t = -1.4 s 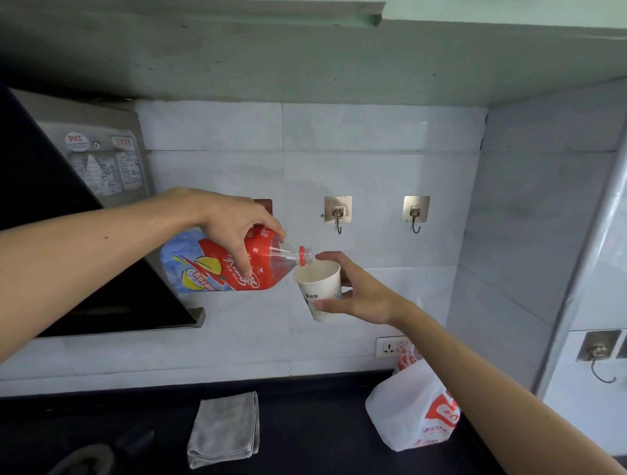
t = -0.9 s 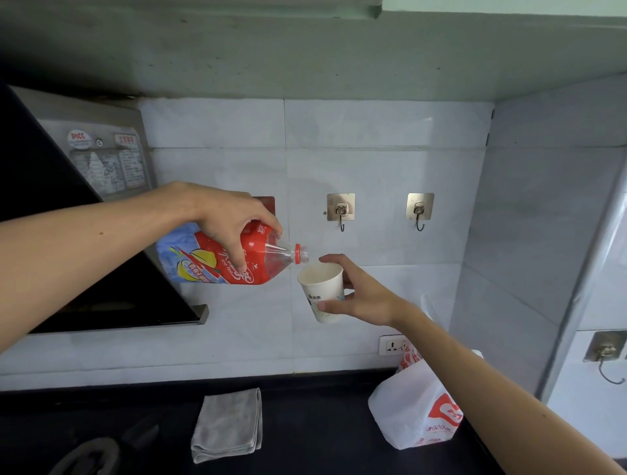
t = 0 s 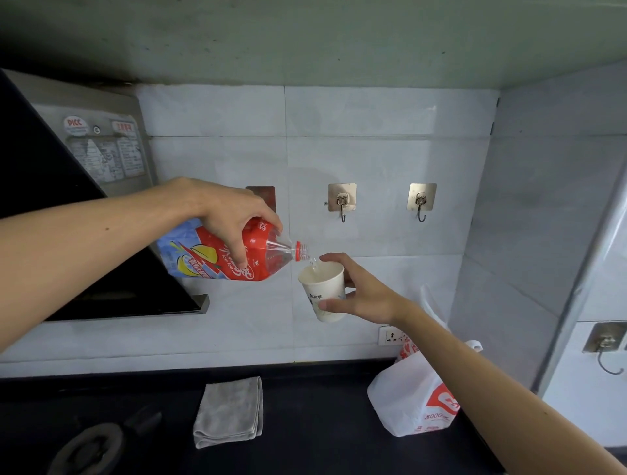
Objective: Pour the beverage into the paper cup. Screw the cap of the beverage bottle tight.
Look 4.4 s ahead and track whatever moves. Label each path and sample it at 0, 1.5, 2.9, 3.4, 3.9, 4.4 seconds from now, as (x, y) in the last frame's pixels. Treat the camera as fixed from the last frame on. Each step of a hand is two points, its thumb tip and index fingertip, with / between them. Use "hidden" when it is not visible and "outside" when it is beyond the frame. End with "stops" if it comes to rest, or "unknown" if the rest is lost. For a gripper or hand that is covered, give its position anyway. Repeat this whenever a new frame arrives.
iced tea bottle with red and blue label: (227, 252) (238, 403) outside outside outside outside
white paper cup: (324, 291) (319, 342) outside outside outside outside
left hand: (247, 266)/(280, 231) (249, 408)/(243, 359) outside outside outside outside
right hand: (319, 303)/(321, 259) (310, 360)/(320, 317) outside outside outside outside

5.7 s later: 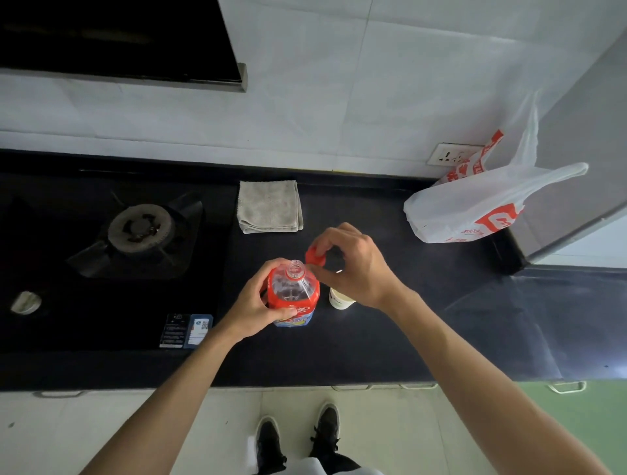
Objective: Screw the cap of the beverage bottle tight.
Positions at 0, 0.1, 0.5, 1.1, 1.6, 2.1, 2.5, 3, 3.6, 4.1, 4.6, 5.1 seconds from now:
iced tea bottle with red and blue label: (293, 295) (293, 296) (292, 296) (292, 296) (292, 296) (292, 296) (290, 296) (291, 297) (292, 296) (288, 297) (291, 295) (271, 267)
red bottle cap: (315, 257) (303, 258) (293, 266) (296, 266) (294, 270) (292, 272) (295, 268) (294, 271) (295, 270) (296, 269) (296, 269) (272, 220)
left hand: (299, 311)/(294, 264) (297, 313)/(293, 264) (297, 313)/(289, 266) (296, 312)/(290, 264) (297, 312)/(289, 264) (297, 312)/(289, 265) (296, 312)/(292, 265) (299, 313)/(292, 266) (299, 312)/(291, 266) (299, 312)/(291, 268) (302, 315)/(290, 264) (255, 299)/(239, 252)
right hand: (310, 265)/(318, 261) (299, 268)/(305, 262) (293, 271)/(285, 261) (280, 273)/(304, 257) (297, 276)/(278, 255) (279, 260)/(300, 255) (287, 273)/(301, 258) (291, 274)/(292, 256) (291, 276)/(296, 259) (282, 267)/(311, 265) (284, 313)/(285, 264) (265, 276)/(268, 222)

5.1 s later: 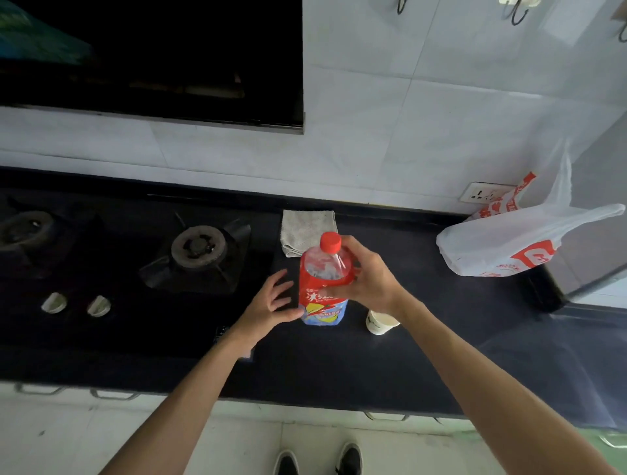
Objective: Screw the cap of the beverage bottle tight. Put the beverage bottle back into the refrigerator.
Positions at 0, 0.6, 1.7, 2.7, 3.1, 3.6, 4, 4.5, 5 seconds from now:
iced tea bottle with red and blue label: (326, 284) (330, 172) (244, 164) hidden hidden hidden hidden hidden hidden
red bottle cap: (331, 242) (354, 61) outside hidden hidden hidden hidden hidden hidden
left hand: (309, 312)/(290, 271) (247, 181)/(291, 197) (74, 258)/(185, 247) unknown
right hand: (321, 291)/(326, 244) (335, 164)/(347, 99) (252, 126)/outside unknown

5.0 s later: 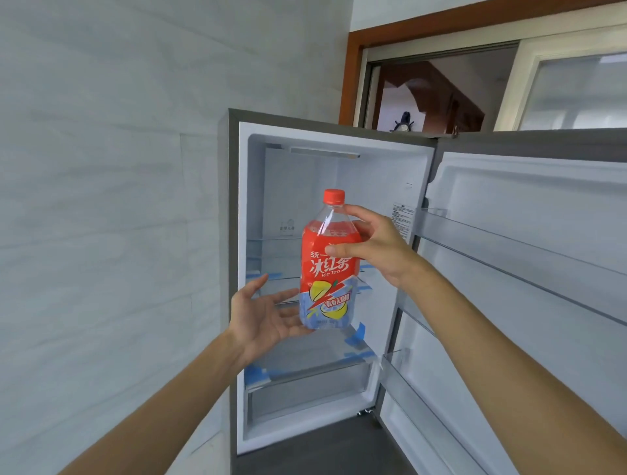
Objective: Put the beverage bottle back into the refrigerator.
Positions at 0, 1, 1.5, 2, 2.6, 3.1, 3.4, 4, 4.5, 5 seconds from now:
iced tea bottle with red and blue label: (329, 267) (308, 227) (292, 228) stops
red bottle cap: (334, 197) (310, 182) (293, 188) (291, 194) stops
left hand: (275, 277)/(304, 294) (276, 235)/(293, 247) (268, 236)/(281, 243) (268, 238)/(280, 241) (276, 238)/(285, 241) (297, 254)/(288, 243) (293, 267)/(286, 248) (304, 282)/(294, 259) (324, 322)/(304, 296) (308, 364)/(285, 320)
right hand: (328, 248)/(333, 210) (308, 213)/(310, 190) (294, 218)/(292, 197) (291, 221)/(290, 202) (289, 222)/(291, 205) (299, 239)/(305, 225) (314, 268)/(316, 243) (337, 284)/(341, 258) (366, 337)/(363, 299) (350, 365)/(349, 320)

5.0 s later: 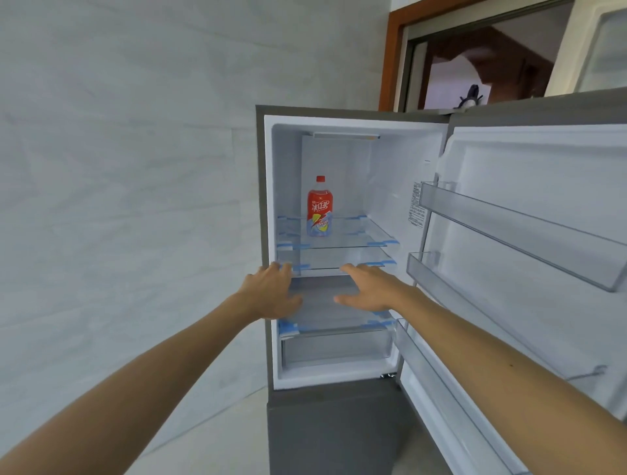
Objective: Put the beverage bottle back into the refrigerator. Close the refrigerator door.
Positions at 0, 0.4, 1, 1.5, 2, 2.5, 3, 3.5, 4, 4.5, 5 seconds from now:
gray refrigerator door with clear shelves: (524, 289) (524, 289) (524, 289) (524, 289) (524, 289) (523, 299) (510, 309) (429, 296) (389, 282) (368, 266) (367, 240)
left hand: (301, 295)/(289, 265) (277, 305)/(266, 277) (328, 352)/(319, 316) (524, 413)/(497, 358) outside outside outside/(603, 268) (495, 325)/(431, 238) (372, 278)/(325, 218) (329, 246)/(286, 202) (301, 227)/(266, 196)
right hand: (335, 300)/(343, 271) (317, 313)/(328, 276) (376, 370)/(392, 330) (605, 439)/(618, 382) outside outside outside (524, 218)/(549, 141) (377, 186)/(391, 125) (321, 167)/(329, 120) (293, 169)/(296, 131)

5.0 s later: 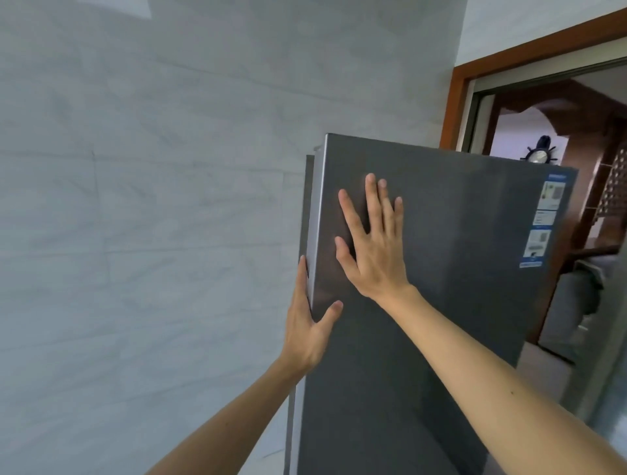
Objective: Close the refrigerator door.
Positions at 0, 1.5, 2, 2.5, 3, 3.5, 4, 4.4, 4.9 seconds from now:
gray refrigerator door with clear shelves: (421, 318) (393, 267) (389, 263) (404, 312) stops
left hand: (341, 298)/(305, 255) (310, 261)/(300, 237) (311, 259)/(303, 239) (317, 292)/(291, 255) (332, 342)/(306, 299) (400, 362)/(385, 313) (473, 409)/(461, 357) outside/(527, 414) outside
right hand: (338, 230)/(346, 188) (316, 215)/(318, 185) (317, 214)/(319, 184) (328, 249)/(322, 209) (360, 325)/(361, 286) (438, 358)/(446, 321) (533, 431)/(549, 388) outside unknown

